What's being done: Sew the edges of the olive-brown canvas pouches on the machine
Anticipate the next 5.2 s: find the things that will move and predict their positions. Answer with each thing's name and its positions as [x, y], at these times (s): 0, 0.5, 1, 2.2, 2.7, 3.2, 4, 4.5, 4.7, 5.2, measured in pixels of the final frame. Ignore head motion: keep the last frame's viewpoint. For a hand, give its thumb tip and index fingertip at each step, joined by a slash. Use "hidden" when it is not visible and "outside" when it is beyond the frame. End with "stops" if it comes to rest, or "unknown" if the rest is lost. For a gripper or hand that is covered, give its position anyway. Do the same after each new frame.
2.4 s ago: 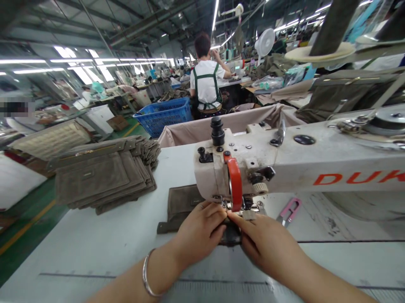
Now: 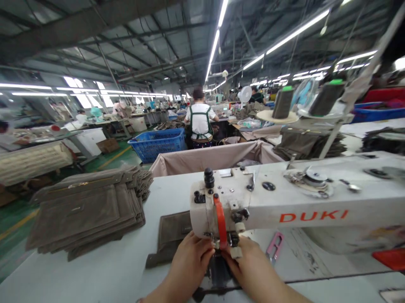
olive-brown canvas pouch: [179, 236] [180, 269] outside hidden hidden hidden hidden hidden hidden hidden
olive-brown canvas pouch: [77, 206] [77, 206] [77, 206] [77, 206] [86, 205] [132, 289] outside outside outside outside

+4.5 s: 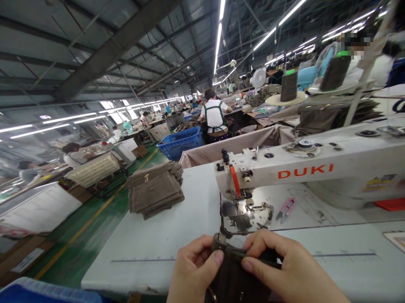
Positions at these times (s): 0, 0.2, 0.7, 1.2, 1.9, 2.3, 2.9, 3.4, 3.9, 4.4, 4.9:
olive-brown canvas pouch: [234, 276] [235, 275] [210, 269] [219, 222] [212, 215] [211, 217] [211, 215] [216, 213] [217, 214] [217, 212] [213, 212]
left hand: [224, 251]/[225, 247] [225, 249]/[226, 246] [222, 230]/[224, 234] [231, 203]/[232, 203] [233, 218]/[241, 212] [233, 219]/[241, 211] [234, 218]/[241, 212] [238, 240]/[240, 215] [241, 241]/[243, 223] [229, 224]/[240, 213] [235, 229]/[246, 222]
right hand: [249, 262]/[254, 265] [248, 260]/[255, 265] [237, 271]/[223, 267] [246, 227]/[239, 227] [247, 232]/[238, 227] [247, 231]/[239, 228] [246, 230]/[242, 232] [271, 227]/[250, 222] [254, 217]/[253, 219] [253, 232]/[249, 236] [252, 242]/[248, 245]

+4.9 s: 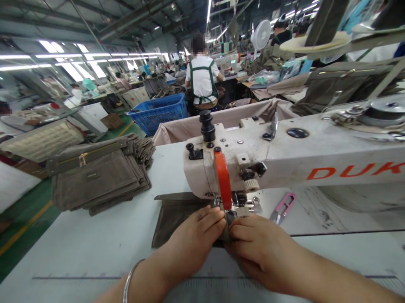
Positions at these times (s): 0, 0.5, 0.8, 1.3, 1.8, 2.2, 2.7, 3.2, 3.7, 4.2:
olive-brown canvas pouch: [184, 217] [187, 208] [187, 207] [185, 203] [183, 190] [181, 188] [175, 233] [200, 263] [200, 252] [203, 244]
left hand: [214, 233]/[229, 224] [218, 232]/[228, 225] [217, 232]/[227, 229] [218, 230]/[227, 229] [216, 208]/[221, 208] [213, 204]/[218, 205] [208, 223]/[220, 216] [214, 231]/[227, 228] [191, 229]/[182, 218] [174, 242]/[190, 254]
right hand: [236, 255]/[229, 257] [238, 245]/[224, 244] [244, 238]/[234, 242] [240, 240]/[224, 234] [237, 226]/[224, 215] [235, 226]/[224, 216] [238, 227]/[226, 220] [237, 236]/[226, 233] [239, 234]/[222, 223] [230, 237]/[226, 233]

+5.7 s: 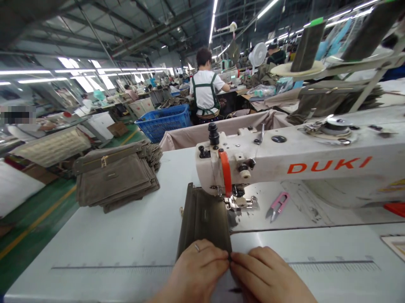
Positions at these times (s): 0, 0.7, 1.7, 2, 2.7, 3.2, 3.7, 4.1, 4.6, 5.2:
olive-brown canvas pouch: [206, 224] [201, 197] [194, 183] [194, 227] [194, 227] [191, 208] [191, 194] [192, 203] [189, 197] [191, 194]
left hand: [225, 268]/[234, 268] [219, 222]/[229, 224] [214, 204]/[221, 202] [227, 231]/[227, 219] [228, 253]/[237, 242] [223, 226]/[230, 216] [216, 217]/[222, 212] [224, 220]/[229, 217] [223, 211]/[226, 211] [221, 205]/[225, 206]
right hand: [245, 279]/[231, 267] [237, 232]/[226, 226] [235, 217]/[225, 211] [237, 219]/[226, 214] [241, 229]/[228, 227] [242, 223]/[229, 218] [242, 208]/[244, 212] [236, 218]/[232, 219] [234, 214]/[227, 214] [235, 209]/[226, 207]

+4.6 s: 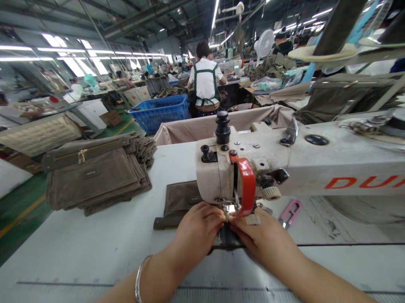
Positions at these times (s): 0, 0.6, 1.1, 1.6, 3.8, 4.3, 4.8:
olive-brown canvas pouch: [87, 169] [87, 169] [87, 169] [87, 169] [87, 169] [90, 171] [66, 193]
left hand: [224, 221]/[228, 220] [222, 212]/[227, 213] [221, 212]/[226, 213] [221, 212]/[227, 212] outside [77, 199]/[93, 178] [88, 241]/[90, 232]
right hand: [238, 225]/[229, 223] [238, 218]/[228, 215] [237, 217]/[230, 217] [236, 217]/[230, 218] unknown

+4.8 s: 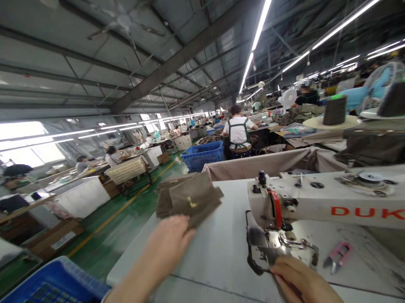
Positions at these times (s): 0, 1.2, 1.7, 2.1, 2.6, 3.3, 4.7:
olive-brown canvas pouch: [193, 200] outside outside outside [245, 251] [239, 240] [237, 242]
left hand: [192, 230]/[189, 228] [266, 302]/[261, 287] outside/[260, 299] [257, 281]/[257, 284] [260, 226]/[258, 223] [265, 249]/[274, 243] [267, 251]/[272, 254]

